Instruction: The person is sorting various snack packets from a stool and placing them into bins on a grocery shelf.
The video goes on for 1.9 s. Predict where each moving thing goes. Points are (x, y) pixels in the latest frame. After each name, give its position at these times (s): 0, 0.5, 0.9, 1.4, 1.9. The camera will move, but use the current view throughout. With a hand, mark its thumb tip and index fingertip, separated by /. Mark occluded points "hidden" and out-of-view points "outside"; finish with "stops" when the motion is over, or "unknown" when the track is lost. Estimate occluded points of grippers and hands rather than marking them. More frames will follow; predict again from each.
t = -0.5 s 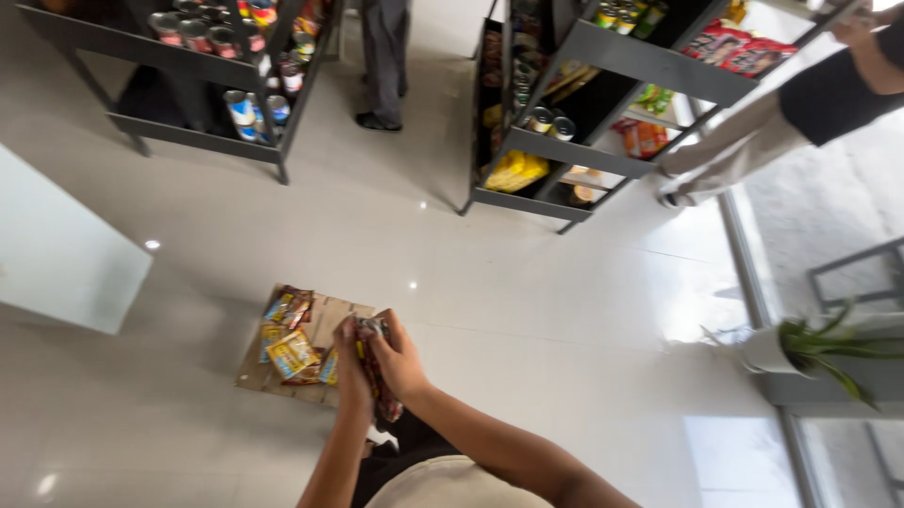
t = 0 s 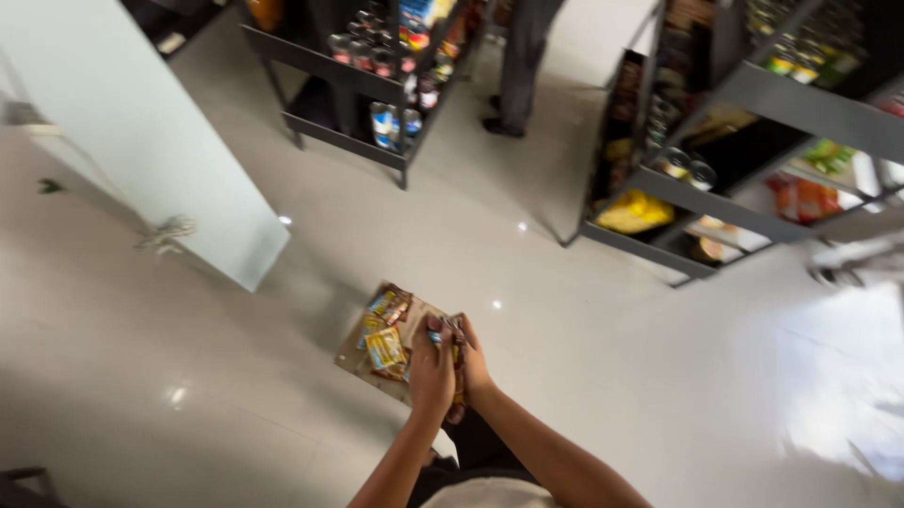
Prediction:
bunch of red-brown snack packets: (452, 360) (440, 293) (427, 302) (421, 324) (422, 341)
brown Energen packet: (391, 302) (391, 302) (391, 302) (391, 302) (377, 327)
left hand: (446, 333)/(434, 323) (440, 300)/(397, 291) (404, 297)/(394, 295) (413, 308)/(412, 311) (372, 326)/(368, 330)
right hand: (453, 333)/(461, 317) (443, 268)/(436, 261) (424, 284)/(422, 278) (417, 314)/(418, 309) (416, 343)/(431, 336)

